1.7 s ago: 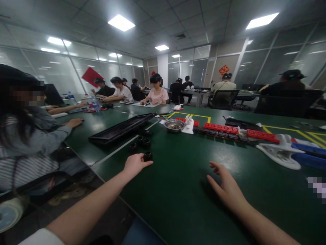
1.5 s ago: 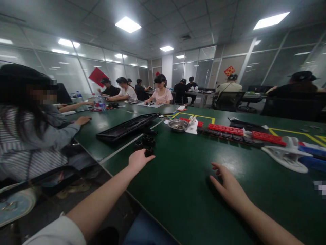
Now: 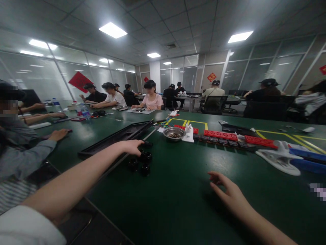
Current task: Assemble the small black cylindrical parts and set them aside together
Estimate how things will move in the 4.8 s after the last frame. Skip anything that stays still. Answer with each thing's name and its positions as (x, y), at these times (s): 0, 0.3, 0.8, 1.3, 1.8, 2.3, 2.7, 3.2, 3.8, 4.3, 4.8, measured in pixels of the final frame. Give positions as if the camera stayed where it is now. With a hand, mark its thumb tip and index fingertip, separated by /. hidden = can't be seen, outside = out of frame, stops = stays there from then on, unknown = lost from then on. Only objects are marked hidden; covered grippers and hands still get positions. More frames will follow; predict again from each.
small black cylindrical part: (141, 148) (142, 152) (149, 147) (158, 150) (203, 163) (221, 176) (218, 183) (218, 185) stops
left hand: (140, 155)/(144, 143) (139, 160)/(145, 152) (147, 154)/(150, 147) (160, 157)/(156, 152) (207, 173)/(200, 162) (227, 187)/(217, 175) (223, 201)/(218, 185) stops
right hand: (212, 183)/(207, 174) (212, 184)/(207, 177) (212, 184)/(208, 179) (212, 185)/(207, 182) (218, 181)/(213, 173) (223, 175)/(224, 166) (221, 189)/(216, 170) (222, 189)/(217, 166) (221, 188)/(216, 171) (220, 186)/(217, 168) (221, 190)/(214, 171)

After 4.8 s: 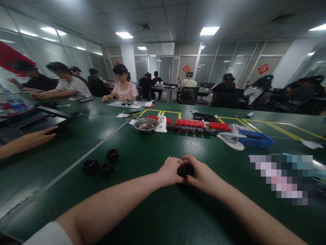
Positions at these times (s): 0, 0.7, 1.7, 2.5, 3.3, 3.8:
right hand: (186, 175)/(181, 158) (185, 172)/(184, 153) (186, 166)/(187, 155) (188, 173)/(183, 154) (184, 173)/(186, 153) (184, 173)/(186, 154)

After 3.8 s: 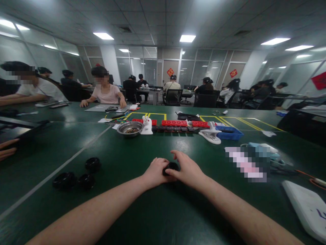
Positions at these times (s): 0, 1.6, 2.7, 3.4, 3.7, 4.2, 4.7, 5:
right hand: (168, 171)/(169, 153) (171, 172)/(166, 154) (169, 169)/(168, 154) (171, 172)/(167, 153) (169, 168)/(170, 151) (170, 166)/(173, 147) (170, 167)/(170, 150) (171, 168)/(169, 151)

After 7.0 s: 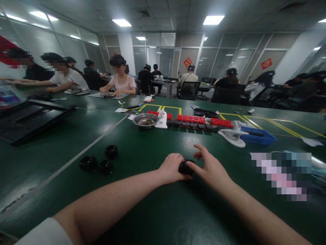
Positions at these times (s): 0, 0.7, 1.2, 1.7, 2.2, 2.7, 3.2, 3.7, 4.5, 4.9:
right hand: (189, 162)/(193, 146) (192, 168)/(186, 150) (192, 168)/(188, 147) (190, 170)/(187, 148) (191, 169)/(187, 150) (193, 169)/(188, 150) (193, 171)/(188, 148) (193, 170)/(189, 147) (189, 167)/(188, 149) (187, 166)/(190, 148)

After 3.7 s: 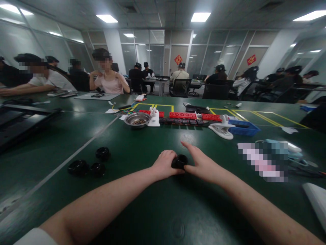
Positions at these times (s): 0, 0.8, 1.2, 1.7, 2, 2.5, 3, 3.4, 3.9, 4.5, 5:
right hand: (185, 164)/(181, 142) (181, 161)/(179, 145) (179, 160)/(181, 143) (181, 160)/(182, 141) (186, 163)/(180, 144) (184, 162)/(179, 148) (184, 164)/(178, 148) (183, 161)/(179, 148) (182, 162)/(178, 149) stops

